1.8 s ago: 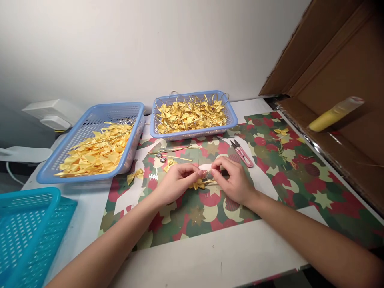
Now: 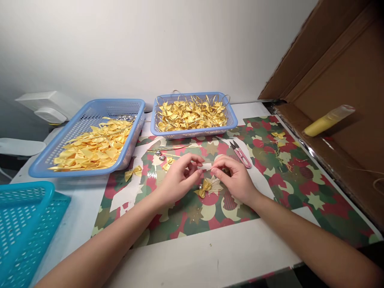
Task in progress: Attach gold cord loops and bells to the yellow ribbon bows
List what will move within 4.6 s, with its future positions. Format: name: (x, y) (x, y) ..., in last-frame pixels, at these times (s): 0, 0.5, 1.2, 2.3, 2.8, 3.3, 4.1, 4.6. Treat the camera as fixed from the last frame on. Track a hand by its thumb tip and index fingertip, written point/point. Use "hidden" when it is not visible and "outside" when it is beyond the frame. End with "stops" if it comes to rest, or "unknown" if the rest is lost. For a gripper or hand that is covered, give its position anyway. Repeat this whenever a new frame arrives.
yellow ribbon bow with gold cord loop and bell: (205, 188) (207, 188) (208, 192) (207, 202) (202, 195) (201, 195) (204, 196) (207, 195)
left hand: (202, 170)/(206, 168) (205, 185)/(208, 189) (204, 200)/(206, 202) (221, 179)/(225, 198) (212, 167)/(216, 181) (202, 153)/(207, 165) (195, 148)/(200, 159) (195, 148)/(198, 158)
right hand: (212, 168)/(213, 174) (223, 165)/(225, 173) (236, 155)/(237, 162) (211, 195)/(222, 201) (211, 197)/(216, 201) (208, 197)/(215, 204) (212, 193)/(216, 203) (213, 193)/(218, 203)

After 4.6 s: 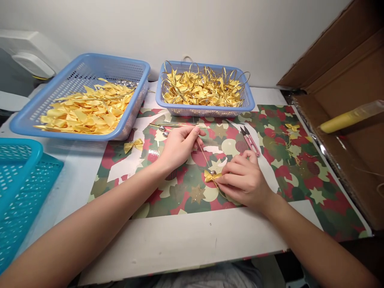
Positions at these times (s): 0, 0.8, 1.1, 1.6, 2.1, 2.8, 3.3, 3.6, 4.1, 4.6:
left hand: (205, 125)/(206, 138) (217, 172)/(216, 174) (215, 170)/(213, 174) (214, 171)/(212, 175) (216, 170)/(212, 176) (215, 171)/(212, 177) (215, 171)/(212, 177) (214, 172)/(213, 178) (213, 174)/(212, 179) (213, 168)/(212, 174)
right hand: (218, 176)/(222, 186) (221, 170)/(224, 178) (223, 169)/(225, 178) (224, 169)/(226, 176) (220, 171)/(223, 181) (221, 172)/(223, 182) (223, 174)/(226, 179) stops

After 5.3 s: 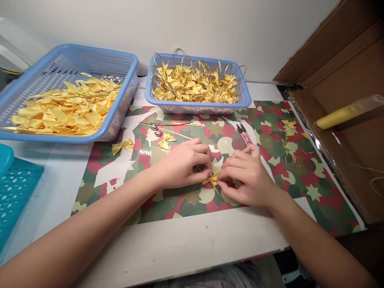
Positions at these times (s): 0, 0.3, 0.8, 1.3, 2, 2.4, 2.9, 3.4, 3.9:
yellow ribbon bow with gold cord loop and bell: (212, 179) (214, 177) (211, 181) (210, 177) (199, 178) (203, 175) stops
pink thread snips: (245, 136) (245, 136) (245, 136) (245, 136) (247, 137) (246, 137) (225, 175) (217, 176) (216, 174)
left hand: (209, 170)/(206, 176) (211, 174)/(209, 178) (213, 172)/(210, 176) (210, 166)/(206, 171) (208, 164)/(205, 169) (207, 161)/(204, 166) stops
right hand: (220, 176)/(223, 184) (215, 177)/(218, 182) (214, 174)/(219, 184) (217, 176)/(219, 184) (235, 148)/(238, 145) (244, 138)/(245, 140) (219, 178)/(229, 185) (213, 171)/(227, 184) (215, 169)/(230, 185)

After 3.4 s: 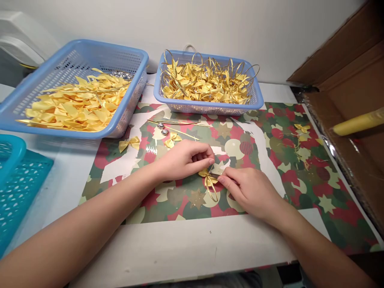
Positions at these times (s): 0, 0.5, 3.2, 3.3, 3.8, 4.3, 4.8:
yellow ribbon bow with gold cord loop and bell: (208, 178) (208, 179) (208, 176) (208, 176) (206, 175) (237, 154) (222, 167)
pink thread snips: (223, 179) (223, 177) (238, 153) (238, 154) (243, 153) stops
right hand: (219, 174)/(234, 188) (221, 173)/(237, 189) (236, 152)/(233, 146) (233, 156)/(229, 148) (206, 168)/(204, 174) (244, 154)/(240, 159) (229, 171)/(228, 174)

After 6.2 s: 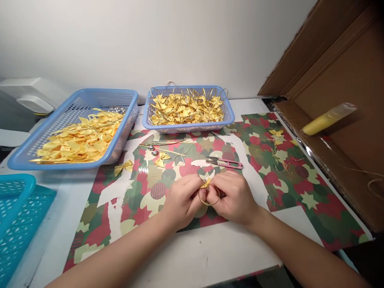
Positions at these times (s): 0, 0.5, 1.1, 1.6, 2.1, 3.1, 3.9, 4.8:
pink thread snips: (225, 163) (225, 163) (225, 163) (225, 163) (220, 163) (224, 178) (225, 179) (226, 179)
left hand: (205, 186)/(197, 199) (203, 182)/(198, 198) (204, 183)/(198, 199) (199, 183)/(199, 178) (207, 189)/(194, 186) (209, 189)/(202, 191) stops
right hand: (212, 186)/(218, 200) (212, 184)/(218, 198) (213, 184)/(220, 196) (214, 182)/(220, 195) (219, 168)/(221, 172) (220, 181)/(226, 180) (222, 180)/(227, 181) (222, 178)/(228, 182)

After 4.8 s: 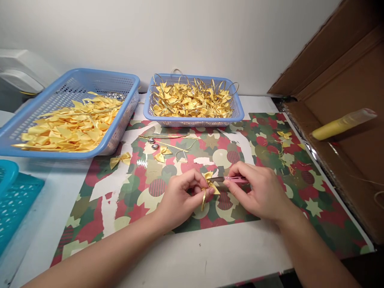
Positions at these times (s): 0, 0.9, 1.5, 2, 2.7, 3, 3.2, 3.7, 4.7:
yellow ribbon bow with gold cord loop and bell: (211, 183) (207, 182) (209, 184) (206, 186) (208, 187) (209, 192) (208, 187) (215, 197) (215, 194)
pink thread snips: (231, 180) (230, 182) (230, 183) (229, 184) (239, 167) (241, 160) (232, 162) (247, 171) (236, 161)
left hand: (215, 188)/(204, 192) (212, 189)/(213, 170) (213, 192)/(215, 169) (206, 190)/(212, 177) (209, 193)/(213, 177) (208, 197)/(206, 186) (209, 195)/(198, 183) (221, 202)/(202, 190) (218, 199)/(212, 191)
right hand: (227, 179)/(234, 184) (227, 184)/(233, 183) (227, 184)/(232, 184) (229, 185)/(232, 184) (234, 171)/(239, 167) (234, 162)/(239, 164) (231, 161)/(234, 168) (216, 182)/(238, 180) (229, 163)/(233, 160)

